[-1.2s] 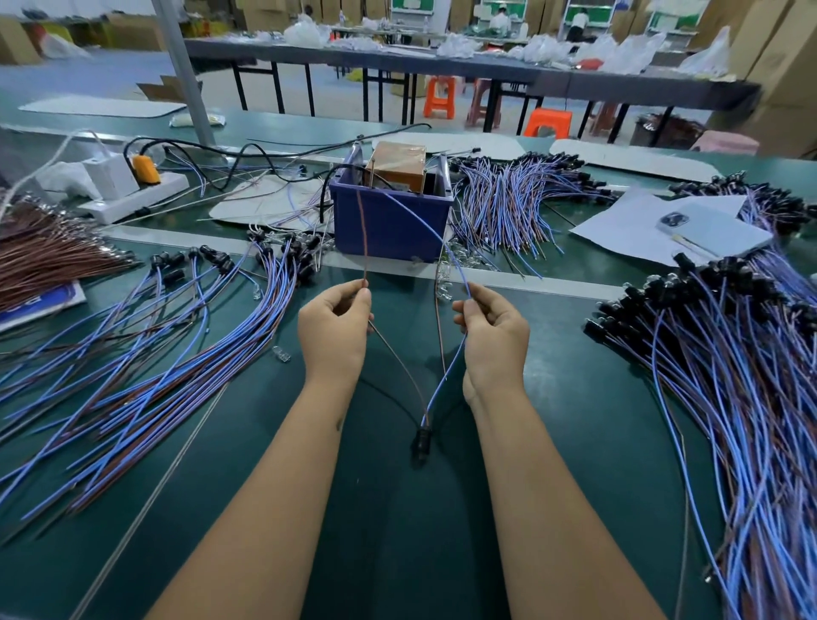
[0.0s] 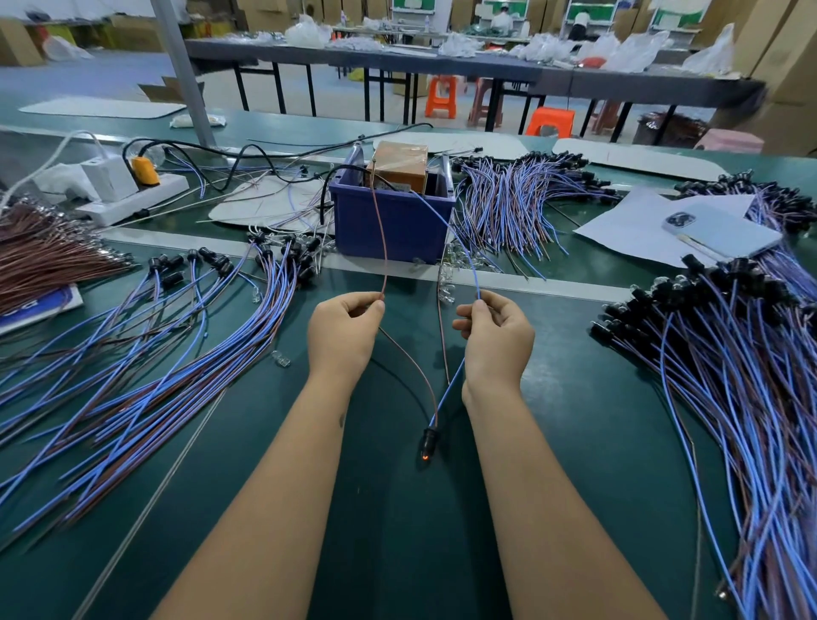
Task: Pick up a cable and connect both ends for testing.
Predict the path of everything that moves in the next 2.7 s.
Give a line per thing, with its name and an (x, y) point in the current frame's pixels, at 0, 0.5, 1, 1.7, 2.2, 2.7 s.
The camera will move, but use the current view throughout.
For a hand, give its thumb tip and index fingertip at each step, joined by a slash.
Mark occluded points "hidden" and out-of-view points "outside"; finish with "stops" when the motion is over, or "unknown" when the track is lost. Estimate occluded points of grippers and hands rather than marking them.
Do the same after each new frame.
blue and brown cable with black lamp socket: (457, 371) (460, 373) (412, 348) (448, 304) (512, 386) (809, 453)
left hand: (378, 303)/(386, 294) (381, 302)/(388, 295) (387, 293)/(396, 293) (417, 318)/(431, 308) (515, 402)/(533, 397) (740, 519)/(768, 504)
right hand: (482, 306)/(476, 297) (491, 308)/(485, 299) (401, 318)/(390, 311) (485, 289)/(457, 292) (543, 313)/(517, 319) outside

